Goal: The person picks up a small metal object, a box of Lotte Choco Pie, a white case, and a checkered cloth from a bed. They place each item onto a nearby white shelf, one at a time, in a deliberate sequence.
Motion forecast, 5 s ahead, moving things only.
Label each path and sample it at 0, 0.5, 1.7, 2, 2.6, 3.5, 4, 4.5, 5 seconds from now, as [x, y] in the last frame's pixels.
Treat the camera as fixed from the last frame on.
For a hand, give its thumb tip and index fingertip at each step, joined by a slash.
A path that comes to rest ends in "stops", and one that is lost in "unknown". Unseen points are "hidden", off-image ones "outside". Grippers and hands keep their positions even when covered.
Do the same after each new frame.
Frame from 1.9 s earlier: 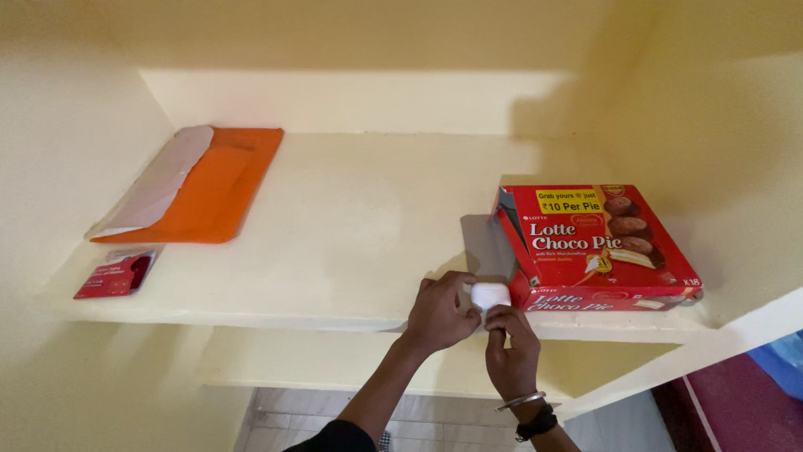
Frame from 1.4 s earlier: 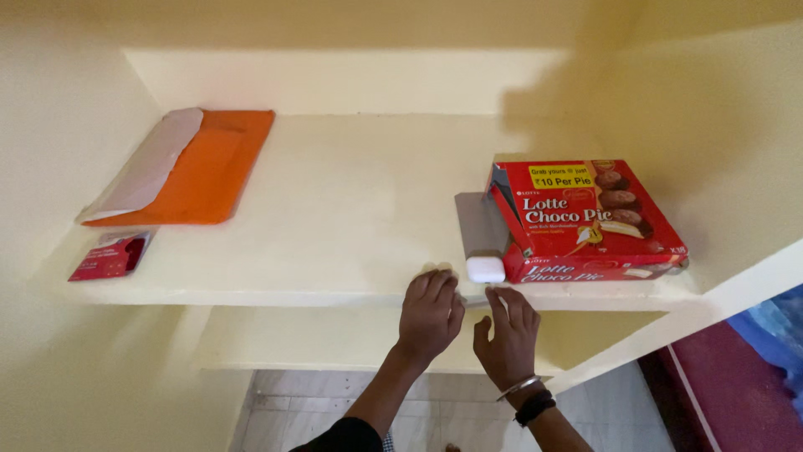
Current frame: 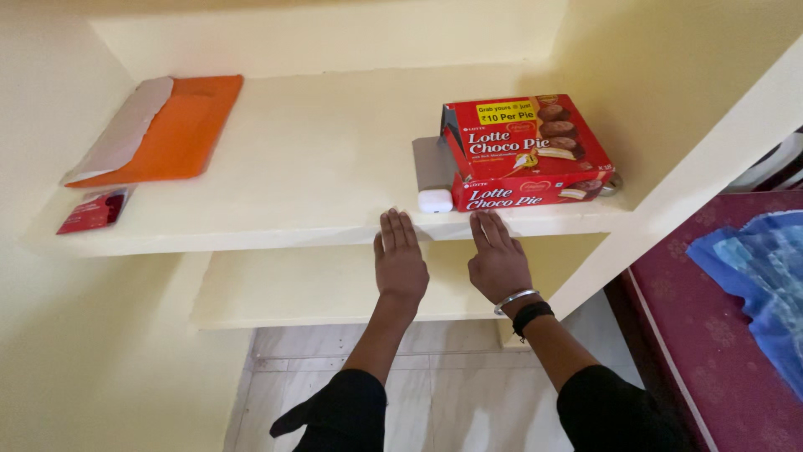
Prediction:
left hand: [412, 256]/[400, 213] [416, 255]/[397, 213] [564, 251]/[565, 209] [574, 255]/[576, 207] [581, 252]/[578, 209] [589, 251]/[597, 211] [613, 276]/[634, 230] [665, 324]/[700, 279] [772, 416]/outside
right hand: [478, 259]/[475, 217] [507, 259]/[505, 215] [571, 244]/[571, 207] [584, 249]/[585, 209] [589, 249]/[590, 211] [589, 255]/[599, 220] [631, 284]/[650, 243] [728, 369]/[775, 333] outside

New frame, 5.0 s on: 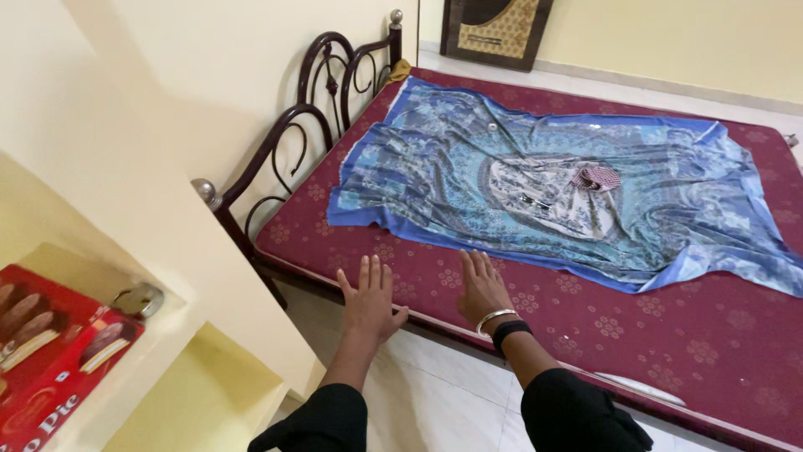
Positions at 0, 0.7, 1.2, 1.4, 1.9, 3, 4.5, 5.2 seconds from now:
left hand: [406, 308]/[384, 261] [497, 287]/[477, 243] [519, 266]/[492, 226] [517, 252]/[492, 215] [522, 224]/[497, 190] [537, 206]/[513, 178] [574, 225]/[572, 197] [554, 227]/[565, 196]
right hand: [464, 292]/[463, 247] [558, 298]/[571, 253] [560, 296]/[579, 248] [557, 283]/[577, 236] [560, 254]/[579, 206] [575, 228]/[594, 188] [581, 239]/[606, 217] [591, 217]/[593, 202]

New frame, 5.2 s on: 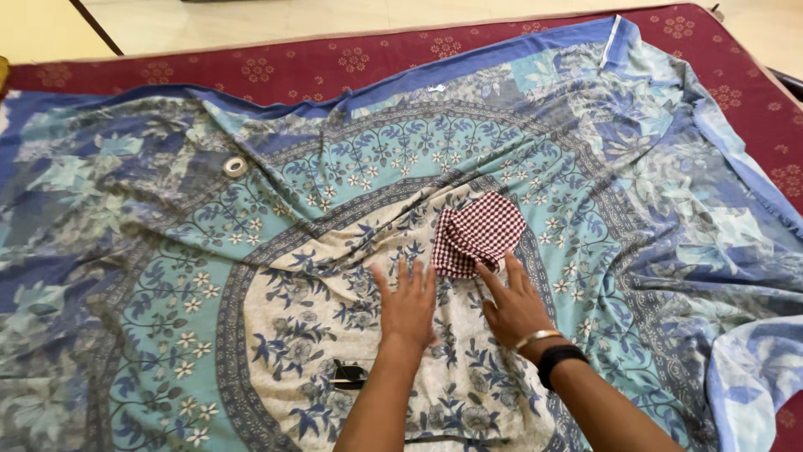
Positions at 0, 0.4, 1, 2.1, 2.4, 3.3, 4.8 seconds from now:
red and white checkered cloth: [478, 235] [478, 237] [482, 332] outside outside outside outside
left hand: [429, 347]/[426, 269] [423, 353]/[399, 284] [442, 362]/[444, 336] outside outside outside outside
right hand: [487, 300]/[479, 263] [471, 297]/[475, 269] [478, 381]/[483, 346] outside outside outside outside

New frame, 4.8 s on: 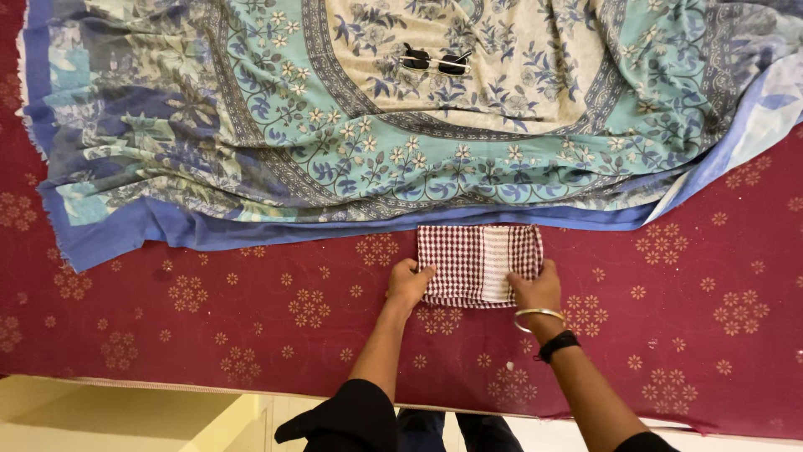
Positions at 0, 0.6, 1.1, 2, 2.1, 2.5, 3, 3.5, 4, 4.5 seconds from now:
red and white checkered cloth: [479, 265] [451, 256] [446, 254] [451, 264] [452, 262] [458, 281] [464, 288] [458, 293] [457, 292] [449, 299]
left hand: [438, 261]/[429, 270] [424, 256]/[432, 266] [435, 256]/[436, 267] [438, 256]/[438, 261] [440, 263]/[440, 262] [441, 284]/[441, 286] [447, 281]/[443, 283] [438, 292]/[439, 291] [434, 292]/[432, 286] [426, 291]/[422, 280]
right hand: [507, 266]/[528, 255] [431, 279]/[432, 256] [430, 269]/[440, 233] [486, 266]/[494, 283] [501, 269]/[488, 285] [471, 280]/[481, 275] [479, 285]/[484, 278] [483, 280]/[483, 279] [479, 289]/[480, 278] [465, 297]/[466, 285]

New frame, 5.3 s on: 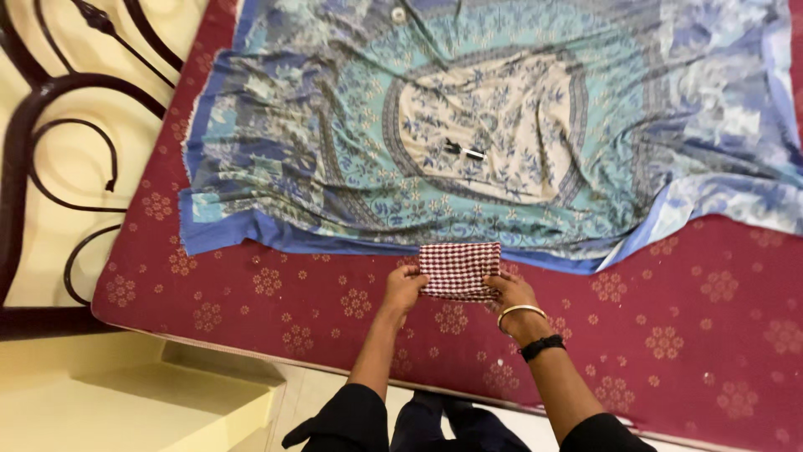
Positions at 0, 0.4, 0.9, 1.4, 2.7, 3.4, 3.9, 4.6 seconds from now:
red and white checkered cloth: [459, 271] [453, 255] [439, 240] [424, 229] [334, 268] [290, 279] [234, 277] [182, 324]
left hand: [436, 265]/[434, 257] [429, 247]/[428, 240] [413, 237]/[408, 231] [396, 225]/[384, 229] [304, 288]/[316, 276] [285, 326]/[249, 292] [218, 325]/[191, 301] [131, 370]/[137, 351]
right hand: [481, 269]/[479, 261] [477, 252]/[478, 243] [464, 239]/[488, 210] [448, 220]/[466, 215] [372, 250]/[353, 243] [325, 266]/[314, 236] [275, 263]/[260, 236] [222, 292]/[197, 272]

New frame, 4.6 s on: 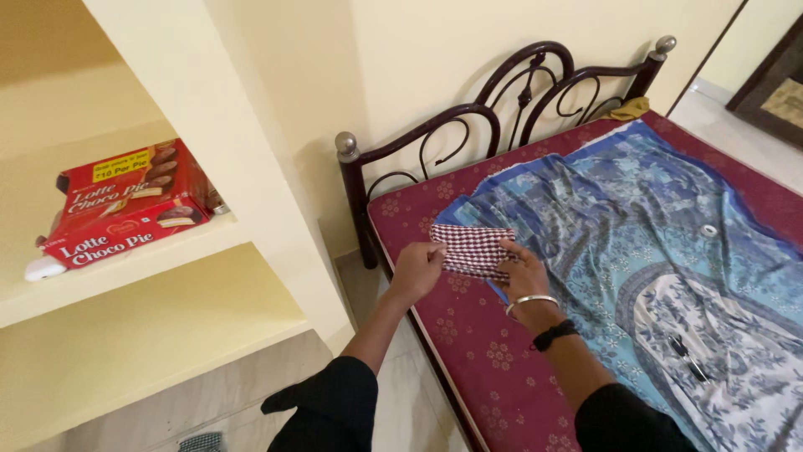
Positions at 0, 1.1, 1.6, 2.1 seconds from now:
red and white checkered cloth: [473, 251] [350, 244] [310, 250] [276, 259]
left hand: [449, 243]/[450, 240] [318, 247]/[320, 241] [274, 257]/[279, 248] [236, 272]/[243, 262]
right hand: [499, 259]/[499, 238] [379, 249]/[375, 227] [339, 257]/[334, 233] [308, 264]/[302, 243]

